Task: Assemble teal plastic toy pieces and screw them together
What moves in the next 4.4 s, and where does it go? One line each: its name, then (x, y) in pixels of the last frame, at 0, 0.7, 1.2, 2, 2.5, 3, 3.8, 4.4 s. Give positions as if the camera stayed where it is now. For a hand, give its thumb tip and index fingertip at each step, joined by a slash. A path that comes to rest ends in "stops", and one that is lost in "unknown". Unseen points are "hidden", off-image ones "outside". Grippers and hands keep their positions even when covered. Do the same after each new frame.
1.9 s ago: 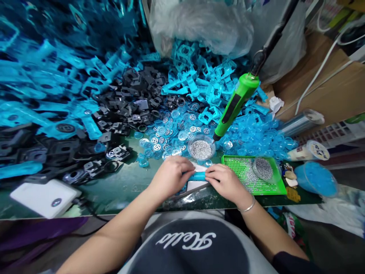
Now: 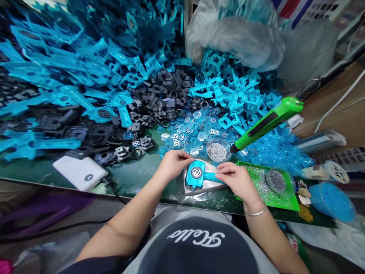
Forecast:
green electric screwdriver: (267, 124) (267, 124) (262, 139) (260, 155) (245, 158) (255, 171) (213, 131) (224, 121)
left hand: (193, 159)/(191, 161) (191, 167)/(192, 161) (198, 183)/(198, 166) (199, 183)/(198, 166) (199, 184)/(198, 167) (197, 183)/(199, 166) (197, 184)/(199, 165) (199, 187)/(198, 166)
right hand: (215, 175)/(216, 175) (216, 166)/(220, 155) (269, 157)/(238, 147) (260, 179)/(229, 167) (236, 175)/(215, 170) (252, 201)/(214, 180) (214, 152)/(195, 147) (218, 140)/(202, 138)

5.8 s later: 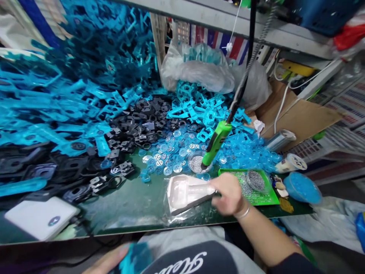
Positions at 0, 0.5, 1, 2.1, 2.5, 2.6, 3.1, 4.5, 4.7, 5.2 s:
green electric screwdriver: (216, 144) (216, 144) (216, 144) (216, 144) (216, 144) (216, 144) (216, 144) (216, 144) (216, 144) (252, 154)
teal toy hammer half shell: hidden (216, 134) (200, 174) (141, 187) (156, 182) (161, 179) (169, 188) (194, 180) (194, 187) (199, 190)
black plastic mechanism block: hidden hidden hidden (164, 173) (175, 176) (173, 175) (176, 184) (189, 180) (188, 182) (192, 183)
right hand: (207, 198)/(203, 183) (216, 135)/(216, 136) (211, 179)/(208, 169) (156, 183)/(166, 162) (166, 180)/(179, 173) (164, 183)/(178, 170) (185, 191)/(177, 175) (189, 186)/(189, 168) (214, 154)/(226, 141) (242, 164)/(239, 158)

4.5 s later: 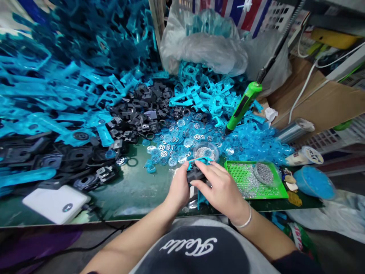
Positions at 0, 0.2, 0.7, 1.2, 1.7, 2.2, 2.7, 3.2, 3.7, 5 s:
green electric screwdriver: (244, 107) (244, 107) (266, 148) (266, 147) (276, 149) (280, 154) (275, 163) (232, 131) (210, 126) (210, 126)
teal toy hammer half shell: (201, 175) (200, 180) (205, 183) (210, 183) (209, 183) (206, 184) (207, 185) (193, 190) (197, 188) (188, 179)
black plastic mechanism block: (194, 174) (194, 175) (198, 176) (206, 177) (207, 175) (206, 174) (204, 174) (190, 181) (192, 195) hidden
right hand: (195, 180)/(195, 162) (223, 148)/(238, 133) (254, 159)/(249, 152) (257, 158)/(248, 154) (267, 160)/(252, 152) (264, 181)/(231, 159) (249, 183)/(223, 166) (234, 142)/(226, 140) unknown

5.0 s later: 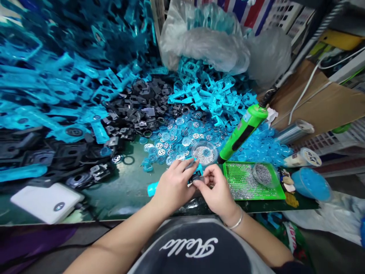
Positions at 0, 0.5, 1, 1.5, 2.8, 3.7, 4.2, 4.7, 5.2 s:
teal toy hammer half shell: (185, 179) (151, 181) (159, 178) (168, 174) (178, 176) (182, 173) (190, 173) (180, 193) (181, 198)
black plastic mechanism block: hidden (141, 177) (150, 176) (160, 176) hidden hidden hidden (190, 187) (175, 188)
round emblem disc: hidden (183, 141) (178, 144) (176, 168) (182, 179) (184, 175) (192, 174) hidden hidden
black plastic ring: hidden hidden (167, 169) hidden hidden (187, 189) (198, 187) (190, 175) hidden
left hand: (192, 179)/(200, 162) (132, 173)/(146, 163) unknown
right hand: (193, 181)/(203, 176) (186, 148)/(181, 148) (176, 149)/(173, 143) (175, 167)/(176, 164) (181, 184)/(176, 171) (194, 204)/(181, 205) (206, 196)/(195, 194) (184, 210)/(180, 179) (246, 157)/(238, 157)

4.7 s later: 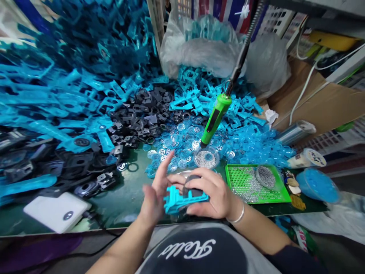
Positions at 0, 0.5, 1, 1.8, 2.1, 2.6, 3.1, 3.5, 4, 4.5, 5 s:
teal toy hammer half shell: (184, 199) (185, 205) (188, 190) (223, 185) (226, 188) (229, 197) (225, 196) (220, 200) (201, 214) (187, 199) (187, 191)
black plastic mechanism block: (193, 193) (178, 194) (181, 181) (219, 175) (223, 179) (225, 184) (220, 187) (213, 197) (200, 195) (183, 184) (185, 185)
translucent blue plastic insert: hidden hidden (230, 147) hidden hidden (240, 182) (230, 179) (223, 184) (220, 194) (219, 188) (205, 187)
left hand: (162, 182)/(181, 161) (171, 186)/(193, 180) (175, 182)/(189, 174) (226, 178)/(224, 180) (230, 182)/(228, 182) (232, 189)/(232, 187) (233, 197)/(227, 191) (226, 213)/(224, 198) (199, 198)/(213, 192) (191, 188)/(197, 182) (198, 188)/(195, 179)
right hand: (188, 217)/(183, 186) (247, 160)/(240, 160) (228, 150)/(232, 151) (269, 176)/(268, 178) (269, 176)/(267, 174) (248, 186)/(247, 187) (239, 182)/(234, 180) (227, 188)/(226, 182) (230, 206)/(222, 186) (215, 188)/(211, 187) (212, 188)/(206, 188)

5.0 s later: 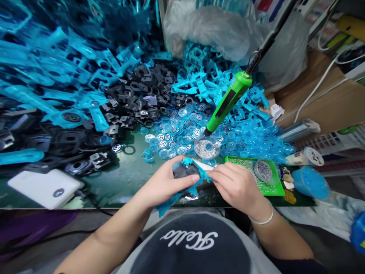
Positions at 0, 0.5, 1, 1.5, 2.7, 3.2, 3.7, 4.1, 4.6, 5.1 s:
teal toy hammer half shell: (187, 178) (182, 176) (187, 176) (188, 167) (191, 175) stops
black plastic mechanism block: (185, 172) (181, 182) (183, 180) (183, 174) (184, 181) stops
teal hammer cover with emblem: hidden hidden hidden hidden hidden (123, 50) (137, 73) (150, 97) (171, 142) (179, 151)
translucent blue plastic insert: (206, 176) (213, 172) (193, 166) hidden hidden hidden hidden hidden hidden hidden
small translucent blue cap: hidden hidden hidden hidden hidden (238, 167) (222, 174) (217, 174) stops
left hand: (200, 176)/(196, 167) (194, 188)/(185, 163) (197, 182)/(193, 152) (176, 162)/(169, 162) (148, 112)/(141, 104) (132, 64)/(129, 72) unknown
right hand: (213, 177)/(207, 177) (211, 182)/(215, 157) (193, 197)/(194, 163) (205, 175)/(195, 165) (246, 135)/(243, 135) (236, 169)/(234, 161) (225, 178)/(220, 170) (215, 181)/(210, 170) (217, 179)/(213, 171) (216, 179)/(214, 172)

